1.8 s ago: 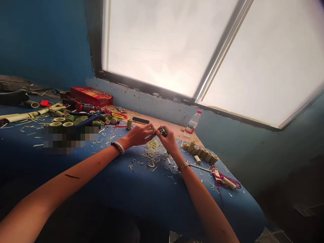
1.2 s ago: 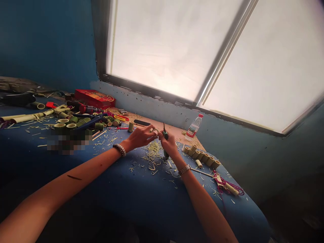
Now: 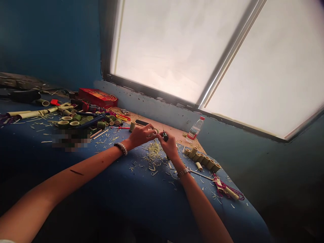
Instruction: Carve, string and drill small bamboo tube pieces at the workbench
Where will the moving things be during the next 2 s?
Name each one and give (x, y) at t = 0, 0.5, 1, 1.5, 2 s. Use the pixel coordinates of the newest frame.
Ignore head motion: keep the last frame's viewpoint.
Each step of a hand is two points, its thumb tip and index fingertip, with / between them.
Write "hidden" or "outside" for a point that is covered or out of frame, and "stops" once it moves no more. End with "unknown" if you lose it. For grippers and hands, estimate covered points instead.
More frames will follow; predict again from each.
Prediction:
right hand: (157, 135)/(158, 138) (163, 132)/(164, 136) (154, 137)/(155, 133) (160, 133)/(159, 131) (157, 134)/(158, 133)

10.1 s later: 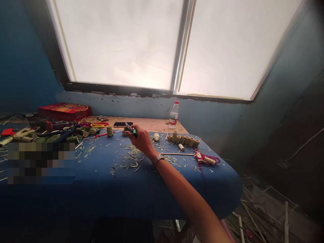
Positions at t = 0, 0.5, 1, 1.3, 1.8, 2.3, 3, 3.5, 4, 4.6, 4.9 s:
green-handled carving knife: (133, 131) (134, 135) (128, 142) (130, 141) (126, 147) (124, 148) (126, 145) (126, 145) (126, 147) (121, 153) (120, 154)
short green bamboo tube piece: hidden (127, 136) (122, 139) (118, 141) (116, 143) (116, 143) (117, 140) (117, 139) (116, 142) (111, 148) (111, 147)
right hand: (125, 133)/(130, 128) (125, 136)/(129, 131) (119, 145)/(123, 136) (123, 143)/(129, 139) (117, 149)/(121, 148) (116, 151)/(122, 153) (118, 148)/(123, 149) (118, 148)/(122, 149) (117, 148)/(122, 150) (113, 156)/(117, 153) (112, 157)/(116, 155)

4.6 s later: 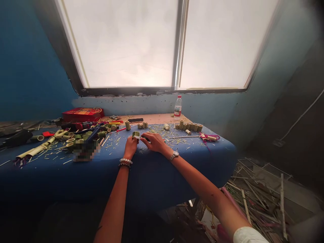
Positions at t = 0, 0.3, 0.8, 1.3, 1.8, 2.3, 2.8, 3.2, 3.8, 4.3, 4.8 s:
green-handled carving knife: (145, 138) (144, 139) (145, 139) (146, 136) (146, 138) (149, 132) (144, 137) (144, 137) (150, 129) (144, 138) (144, 138)
right hand: (140, 140)/(141, 139) (140, 140)/(141, 140) (140, 140)/(140, 139) (141, 135)/(142, 134) (140, 139)/(140, 138) (144, 132)/(144, 131) (139, 138)/(140, 136) (140, 139)/(143, 138) (145, 130)/(147, 131) (140, 139)/(141, 138) (140, 140)/(141, 139)

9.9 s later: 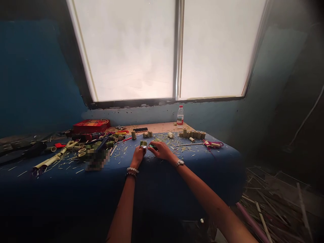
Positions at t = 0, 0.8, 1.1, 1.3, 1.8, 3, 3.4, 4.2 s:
green-handled carving knife: (152, 146) (156, 144) (152, 147) (153, 147) (154, 143) (157, 141) (156, 140) (153, 146)
right hand: (147, 149)/(150, 149) (150, 144)/(152, 145) (147, 149)/(149, 149) (147, 149)/(148, 149) (148, 145)/(151, 144) (152, 140)/(155, 141) (152, 140)/(155, 140) (148, 147)/(150, 148)

